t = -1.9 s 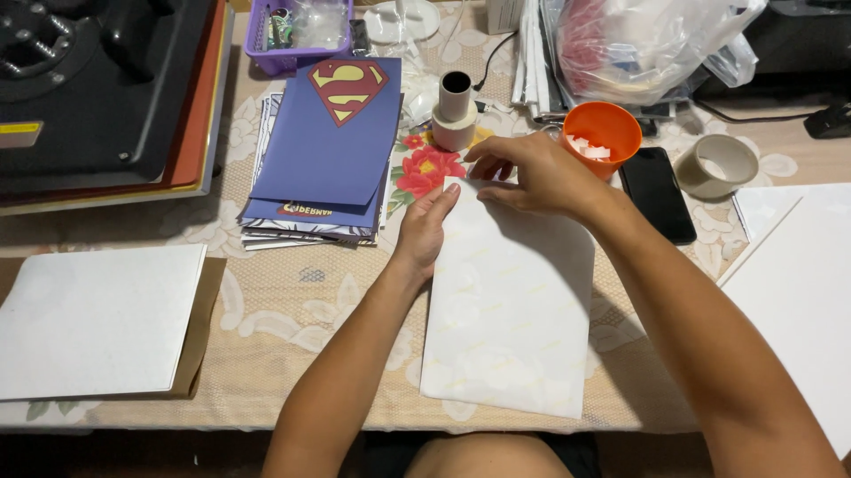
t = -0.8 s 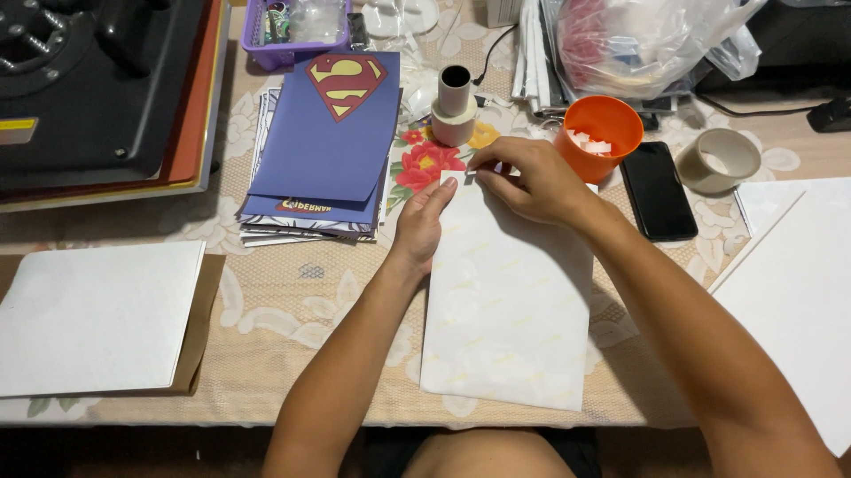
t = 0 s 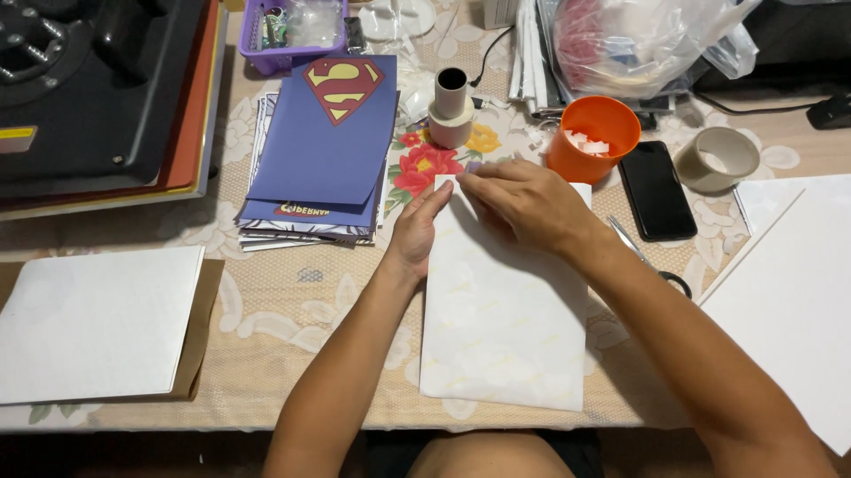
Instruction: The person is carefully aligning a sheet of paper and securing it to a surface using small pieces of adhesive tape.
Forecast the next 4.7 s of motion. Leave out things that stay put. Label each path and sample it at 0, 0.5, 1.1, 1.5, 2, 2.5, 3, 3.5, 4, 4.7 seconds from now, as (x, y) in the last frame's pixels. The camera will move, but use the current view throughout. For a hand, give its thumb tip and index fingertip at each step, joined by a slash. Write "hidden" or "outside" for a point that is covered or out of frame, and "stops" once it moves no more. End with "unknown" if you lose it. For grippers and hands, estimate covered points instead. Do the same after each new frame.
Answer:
small piece of white tape: hidden hidden hidden hidden hidden hidden hidden (604, 114) (554, 212) (543, 259)
left hand: (449, 187)/(461, 178) (462, 186)/(471, 183) (447, 191)/(456, 196) (433, 188)/(449, 207) (427, 200)/(423, 187) (425, 204)/(429, 196) (433, 203)/(428, 192) (445, 210)/(427, 193) (547, 209)/(552, 198) (543, 249)/(539, 252)
right hand: (481, 195)/(461, 179) (478, 177)/(463, 155) (468, 200)/(456, 166) (503, 159)/(494, 127) (603, 148)/(595, 133) (613, 145)/(609, 152) (588, 139)/(594, 135) (590, 125)/(605, 111) (543, 234)/(575, 208) (547, 264)/(553, 258)

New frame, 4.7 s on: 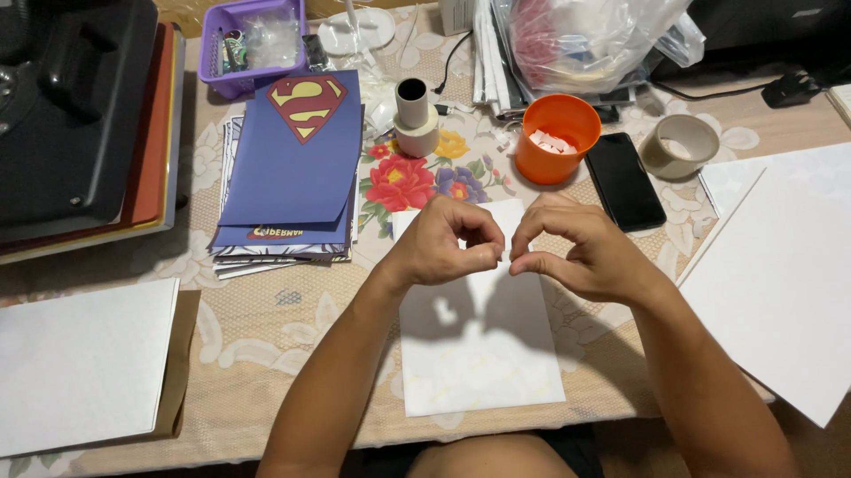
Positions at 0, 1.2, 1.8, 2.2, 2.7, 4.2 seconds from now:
small piece of white tape: (505, 262) (517, 255) (539, 229) (570, 212) (580, 213) (564, 225)
left hand: (505, 252)/(501, 255) (517, 256)/(510, 261) (477, 132)/(473, 140) (500, 228)/(474, 203) (491, 260)/(474, 203) (510, 252)/(493, 196)
right hand: (508, 266)/(514, 259) (523, 259)/(522, 261) (546, 231)/(535, 238) (573, 217)/(546, 220) (578, 211)/(547, 216) (563, 225)/(530, 219)

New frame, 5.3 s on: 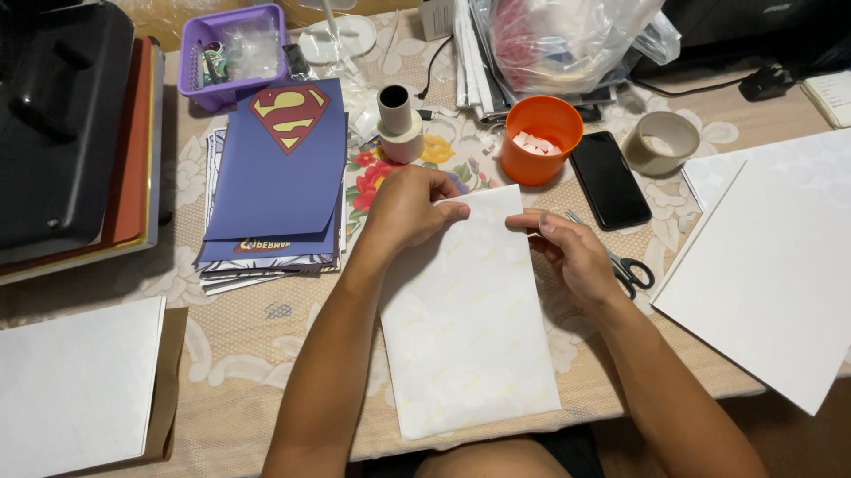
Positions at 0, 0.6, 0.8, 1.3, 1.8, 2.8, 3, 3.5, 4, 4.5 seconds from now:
small piece of white tape: (545, 226) (547, 218) (531, 150) (473, 179) (479, 185) (478, 179) (480, 181) (482, 195) (476, 180) (470, 182)
left hand: (466, 213)/(460, 202) (440, 219)/(443, 205) (448, 219)/(449, 202) (452, 213)/(449, 208) stops
right hand: (545, 229)/(512, 219) (547, 224)/(524, 212) (550, 171)/(541, 146) (485, 160)/(474, 168) (476, 179)/(474, 188) (490, 212)/(472, 187) (480, 182)/(471, 174) (479, 195)/(471, 173) (484, 214)/(469, 187) (481, 200)/(464, 178)

